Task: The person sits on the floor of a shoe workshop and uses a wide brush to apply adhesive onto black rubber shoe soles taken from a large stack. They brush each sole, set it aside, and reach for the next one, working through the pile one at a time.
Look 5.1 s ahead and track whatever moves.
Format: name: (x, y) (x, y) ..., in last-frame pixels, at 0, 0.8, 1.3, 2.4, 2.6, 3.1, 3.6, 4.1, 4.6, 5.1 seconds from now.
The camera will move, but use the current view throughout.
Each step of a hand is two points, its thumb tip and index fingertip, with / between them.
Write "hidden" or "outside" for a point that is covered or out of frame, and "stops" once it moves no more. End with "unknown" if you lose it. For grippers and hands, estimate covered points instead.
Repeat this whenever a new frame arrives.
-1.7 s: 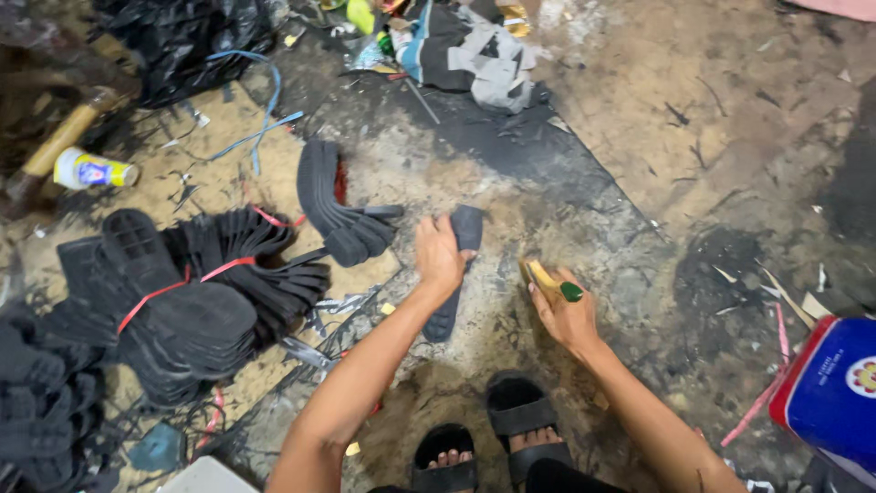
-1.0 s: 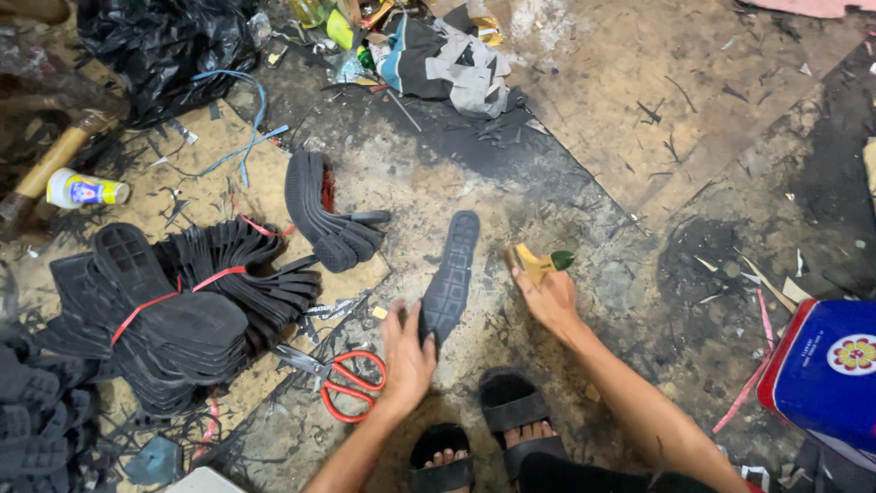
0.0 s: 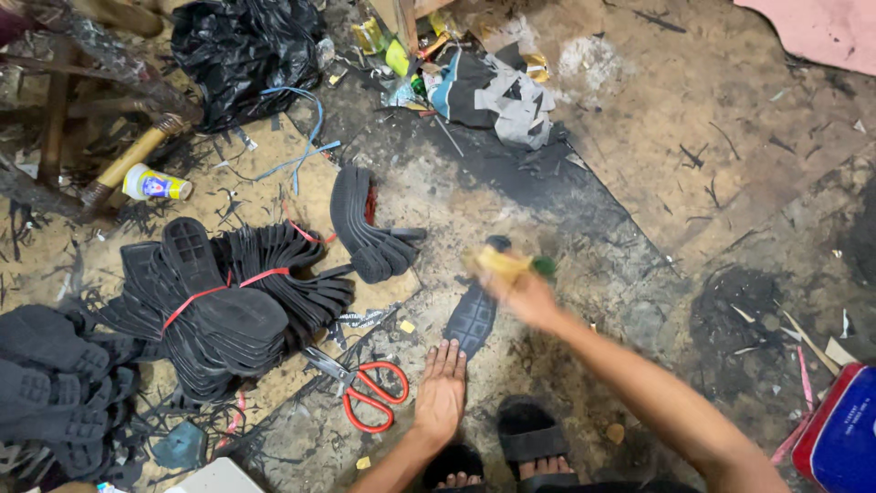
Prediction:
wide wooden brush with green tip: (505, 266) (528, 234) (508, 252) (484, 274) (518, 231) (537, 273) stops
black rubber shoe sole: (478, 301) (475, 296) (473, 302) (471, 302) (472, 298) (476, 298) (457, 280) (443, 274) (329, 183) (447, 295)
left hand: (457, 379)/(458, 351) (455, 371)/(454, 347) (457, 368)/(455, 347) (453, 373)/(452, 348) (452, 373)/(453, 347) (466, 363)/(453, 330) (421, 296)/(416, 279) (420, 336)/(441, 309) (305, 266)/(289, 236) (436, 355)/(454, 328)
right hand: (492, 280)/(489, 261) (498, 265)/(497, 252) (495, 273)/(494, 262) (481, 289)/(488, 282) (500, 243)/(502, 227) (523, 278)/(532, 273) (522, 281)/(537, 276) stops

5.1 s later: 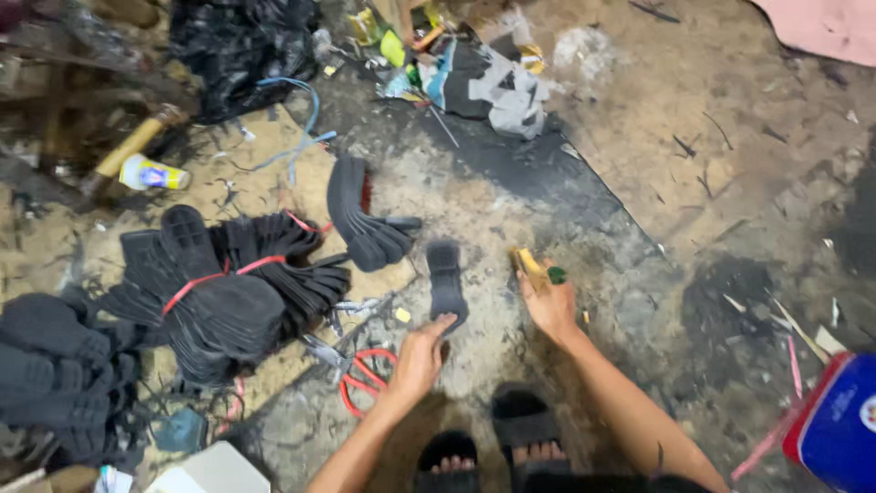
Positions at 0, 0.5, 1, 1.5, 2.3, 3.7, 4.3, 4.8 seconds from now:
wide wooden brush with green tip: (534, 268) (528, 269) (464, 316) (454, 332) (465, 308) (518, 280) (521, 305) (537, 288)
black rubber shoe sole: (445, 285) (435, 241) (464, 290) (465, 296) (467, 292) (459, 288) (454, 245) (482, 276)
left hand: (434, 344)/(452, 317) (409, 289)/(402, 265) (453, 373)/(450, 346) (454, 375)/(454, 348) (453, 373)/(453, 349) (466, 285)/(460, 265) (463, 265)/(433, 217) (458, 351)/(453, 326)
right hand: (521, 271)/(535, 266) (517, 278)/(529, 267) (465, 313)/(461, 302) (472, 309)/(468, 289) (471, 304)/(455, 290) (513, 281)/(523, 269) (529, 330)/(524, 299) (516, 311)/(523, 302)

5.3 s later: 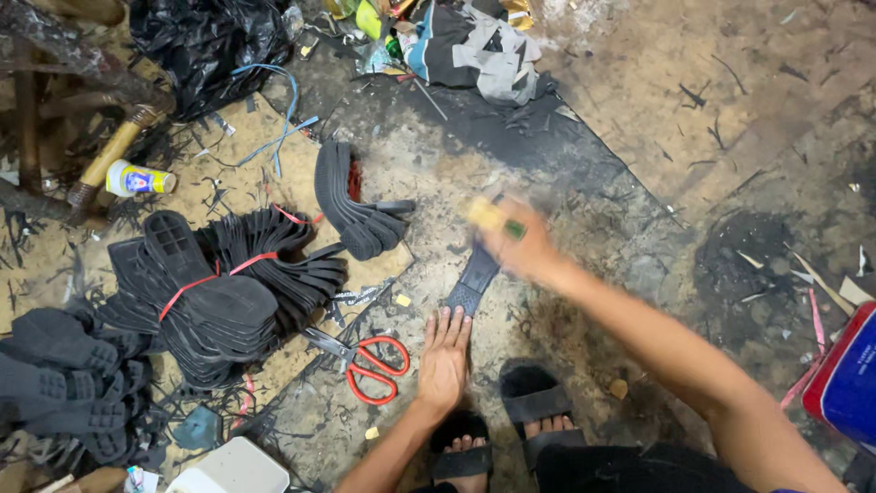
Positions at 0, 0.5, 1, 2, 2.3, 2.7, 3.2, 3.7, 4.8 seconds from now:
wide wooden brush with green tip: (491, 219) (509, 198) (476, 280) (505, 205) (505, 201) (501, 188) (541, 168) (586, 212) (512, 194)
black rubber shoe sole: (478, 270) (482, 260) (491, 249) (483, 258) (483, 259) (483, 260) (485, 256) (489, 256) (476, 262)
left hand: (463, 354)/(464, 316) (463, 351)/(465, 315) (453, 358)/(455, 318) (453, 345)/(455, 314) (452, 347)/(454, 317) (452, 351)/(454, 319) (462, 354)/(456, 315) (462, 309)/(459, 288) (456, 360)/(457, 323)
right hand: (489, 235)/(493, 225) (506, 201)/(518, 201) (473, 265)/(468, 253) (490, 233)/(497, 236) (491, 226)/(502, 222) (491, 222)/(500, 216) (527, 179)/(536, 171) (555, 203)/(565, 191) (496, 212)/(506, 211)

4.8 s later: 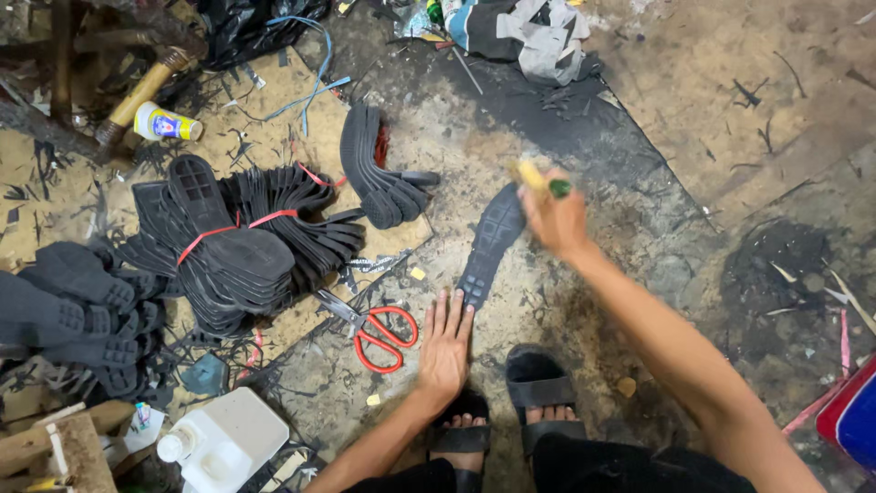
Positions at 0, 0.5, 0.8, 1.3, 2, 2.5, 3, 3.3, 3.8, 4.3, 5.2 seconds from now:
wide wooden brush with green tip: (538, 179) (569, 219) (529, 285) (536, 312) (616, 237) (512, 260) (569, 229) (570, 226) (539, 235) (551, 231) (503, 258)
black rubber shoe sole: (491, 245) (493, 244) (501, 239) (466, 303) (480, 236) (477, 289) (266, 201) (35, 293) (68, 312) stops
black rubber shoe sole: hidden hidden hidden hidden hidden hidden hidden hidden (373, 151) (427, 197) (505, 242)
left hand: (461, 340)/(466, 304) (460, 302)/(461, 285) (475, 294)/(476, 280) (437, 278)/(452, 277) (456, 295)/(479, 251) (455, 308)/(458, 294) (239, 260)/(243, 236) (115, 312)/(69, 318) (417, 222)/(384, 170) (413, 246)/(401, 212) (479, 340)/(482, 308)
right hand: (519, 196)/(529, 196) (547, 223)/(556, 202) (506, 291)/(504, 287) (534, 334)/(513, 315) (598, 234)/(604, 214) (514, 254)/(519, 239) (547, 238)/(561, 227) (553, 237)/(571, 229) (530, 247)/(534, 238) (533, 250)/(539, 236) (503, 255)/(501, 241)

